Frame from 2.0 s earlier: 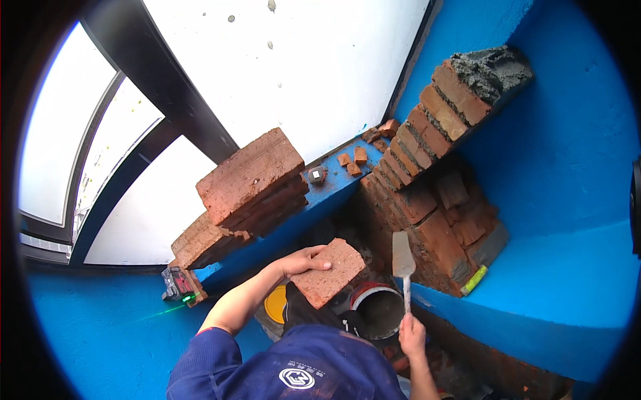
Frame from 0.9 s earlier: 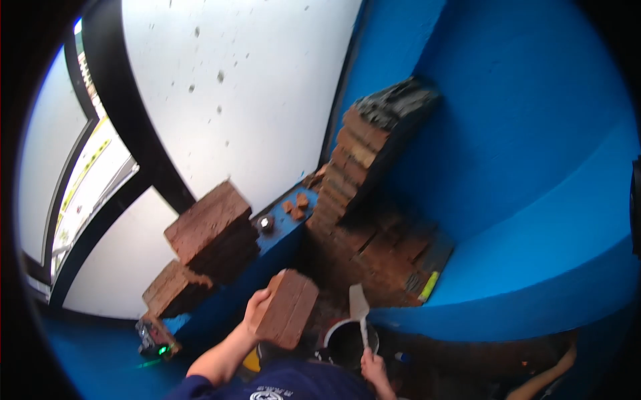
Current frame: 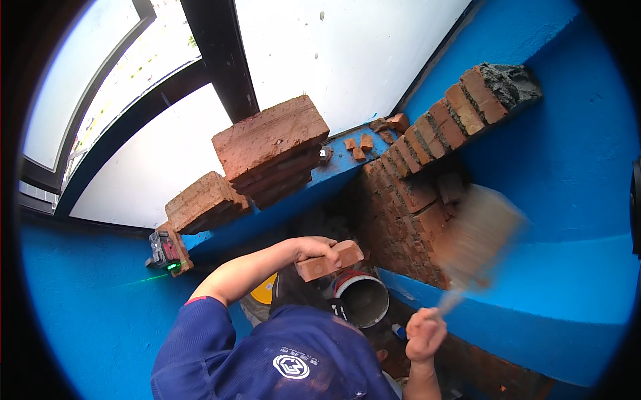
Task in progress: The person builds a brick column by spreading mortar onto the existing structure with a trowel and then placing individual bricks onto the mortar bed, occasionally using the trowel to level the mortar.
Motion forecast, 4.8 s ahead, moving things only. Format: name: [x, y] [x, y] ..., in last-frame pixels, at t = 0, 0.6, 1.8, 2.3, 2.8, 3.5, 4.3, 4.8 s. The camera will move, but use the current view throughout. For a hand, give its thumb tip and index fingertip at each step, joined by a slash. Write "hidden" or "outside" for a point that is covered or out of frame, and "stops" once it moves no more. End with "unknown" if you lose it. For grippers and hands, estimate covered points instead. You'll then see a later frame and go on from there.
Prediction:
metal brick trowel: [473, 255] [359, 257] [367, 248] [372, 248] [388, 244] [392, 239] [386, 239] [394, 235]
chipped red brick: [330, 260] [327, 258] [334, 254] [328, 256] [328, 251] [357, 245] [348, 246] [361, 246]
left hand: [338, 265]/[344, 257] [332, 261]/[337, 257] [343, 256]/[335, 241] [340, 256]/[333, 244] [339, 253]/[337, 245] [360, 241]/[363, 225] [353, 243]/[352, 230] [363, 243]/[364, 230]
right hand: [414, 317]/[407, 325] [376, 305]/[380, 312] [378, 295]/[379, 305] [378, 295]/[381, 304] [385, 296]/[384, 302] [382, 307]/[385, 294] [382, 293]/[380, 288] [379, 300]/[384, 284]

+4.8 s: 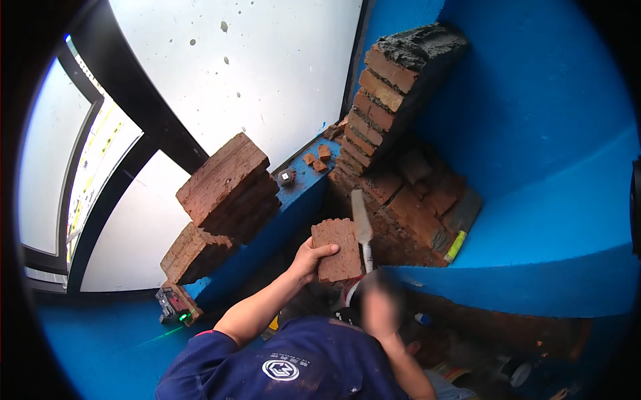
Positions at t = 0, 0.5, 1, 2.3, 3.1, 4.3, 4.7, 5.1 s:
metal brick trowel: [364, 230] [359, 233] [355, 235] [384, 234] [513, 246] [500, 265] [432, 274] [435, 292]
chipped red brick: [337, 250] [341, 249] [332, 256] [324, 263] [435, 260] [440, 216] [412, 193] [415, 202]
left hand: [337, 247]/[336, 234] [341, 247]/[337, 235] [332, 255]/[330, 241] [301, 230]/[329, 234] [407, 299]/[401, 237] [418, 178]/[447, 193] [404, 214]/[403, 174] [402, 224]/[412, 201]
right hand: [368, 295]/[369, 278] [372, 296]/[372, 288] [364, 294]/[366, 280] [368, 294]/[362, 296] [418, 287]/[423, 258] [433, 295]/[450, 283] [396, 316]/[407, 307] [392, 332]/[401, 324]

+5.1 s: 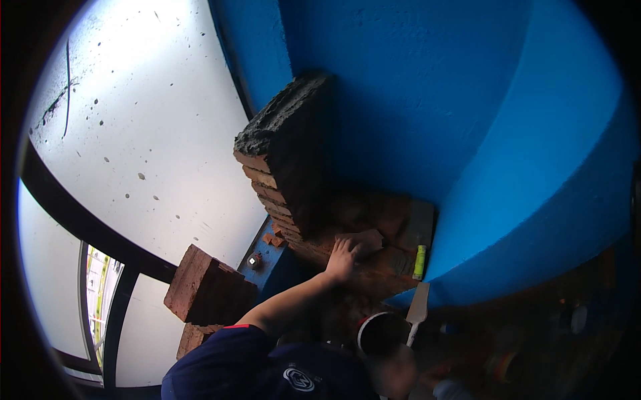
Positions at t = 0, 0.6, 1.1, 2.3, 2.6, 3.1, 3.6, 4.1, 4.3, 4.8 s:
metal brick trowel: [417, 313] [354, 288] hidden [367, 292] [319, 290] [318, 286] [317, 289] [326, 273] [343, 252] [383, 309]
red brick: [190, 282] [189, 279] [193, 277] [288, 307] [307, 315] [313, 316] [312, 324] [306, 304] [285, 297] [284, 307]
left hand: [360, 265]/[360, 242] [209, 301]/[183, 262] [206, 298]/[183, 262] [288, 308]/[292, 294] [308, 313]/[310, 302] [316, 316]/[315, 302] [314, 322]/[313, 309] [309, 316]/[309, 308] [292, 309]/[293, 300] [289, 318]/[286, 308]
right hand: [387, 364]/[395, 353] [368, 341]/[371, 328] unknown

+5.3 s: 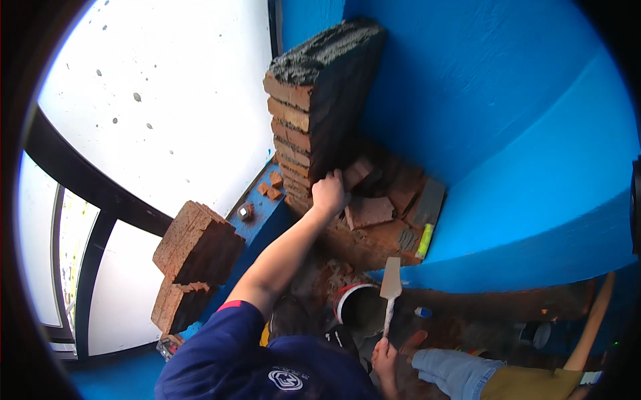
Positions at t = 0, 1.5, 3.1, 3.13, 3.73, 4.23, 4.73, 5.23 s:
metal brick trowel: [391, 289] [351, 278] [332, 252] [336, 246] [325, 254] [336, 215] [326, 244] [400, 206]
brownish red brick: [183, 240] [201, 261] [299, 293] [298, 292] [292, 281] [284, 277] [259, 269] [264, 268]
left hand: [344, 192]/[335, 179] [180, 268]/[208, 241] [304, 290]/[297, 277] [303, 291]/[296, 279] [296, 294]/[285, 274] [286, 287]/[272, 272] [270, 284]/[260, 264] [275, 283]/[258, 263]
right hand: [383, 340]/[375, 353] [366, 326]/[364, 341] [348, 313]/[350, 321] [351, 315]/[352, 322] [355, 315]/[357, 326] [378, 312]/[376, 330] [363, 305]/[369, 319] [355, 315]/[354, 326]

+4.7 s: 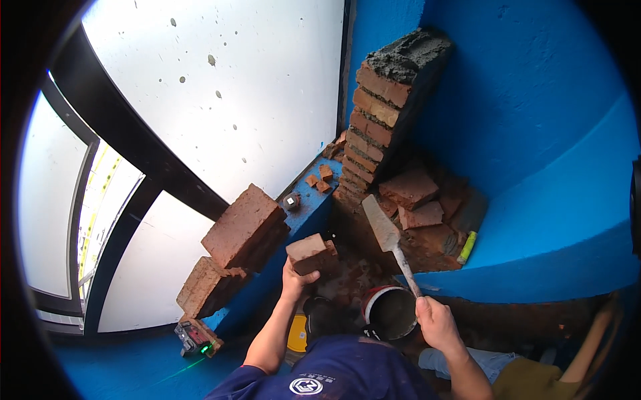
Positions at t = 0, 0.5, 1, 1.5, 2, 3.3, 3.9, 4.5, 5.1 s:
metal brick trowel: [389, 238] [473, 206] [364, 236] [362, 245] [400, 244] [520, 220] [473, 258] [454, 252] [480, 198]
brownish red brick: [312, 257] [319, 257] [326, 250] [323, 248] [336, 269] [475, 43] [430, 38] [434, 43] [426, 37]
left hand: [322, 274]/[313, 252] [328, 273]/[313, 251] [331, 266]/[320, 245] [329, 263]/[316, 243] [311, 262]/[332, 245] [487, 70]/[449, 31] [443, 47]/[422, 23] [445, 52]/[429, 33] [459, 72]/[452, 64]
right hand: [419, 300]/[420, 315] [426, 305]/[418, 318] [403, 305]/[400, 315] [389, 304]/[389, 315] [392, 299]/[366, 302] [440, 272]/[451, 246] [416, 297]/[423, 287] [404, 293]/[409, 286] [459, 255]/[453, 264]

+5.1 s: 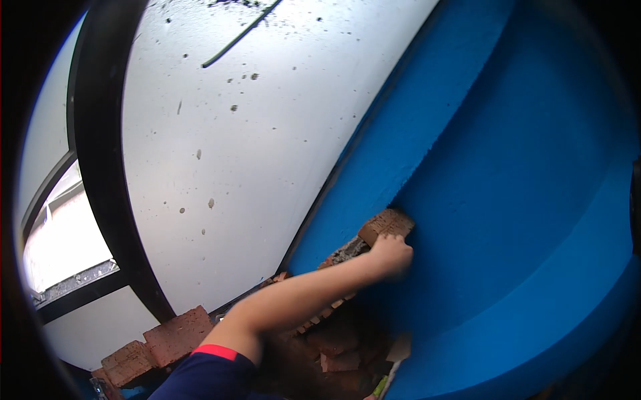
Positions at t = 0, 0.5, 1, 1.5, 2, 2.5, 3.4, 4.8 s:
metal brick trowel: [397, 357] [419, 302] [413, 300] [426, 268] [446, 240] [426, 231] [440, 228] [369, 336]
brownish red brick: [387, 228] [395, 236] [396, 239] [401, 226] [387, 230] [388, 232] [388, 230] [380, 232]
left hand: [403, 265]/[399, 255] [412, 262]/[409, 246] [408, 258]/[407, 241] [400, 249]/[396, 245] [388, 239]/[388, 232] [387, 241]/[391, 232] [382, 236]/[388, 227] [409, 251]/[422, 240]
right hand: [374, 396]/outside [417, 350]/[404, 349] [422, 308]/[411, 308] [421, 314]/[410, 319] [446, 295]/[445, 277] [442, 267]/[439, 252] [431, 282]/[432, 266] [351, 386]/[346, 381]

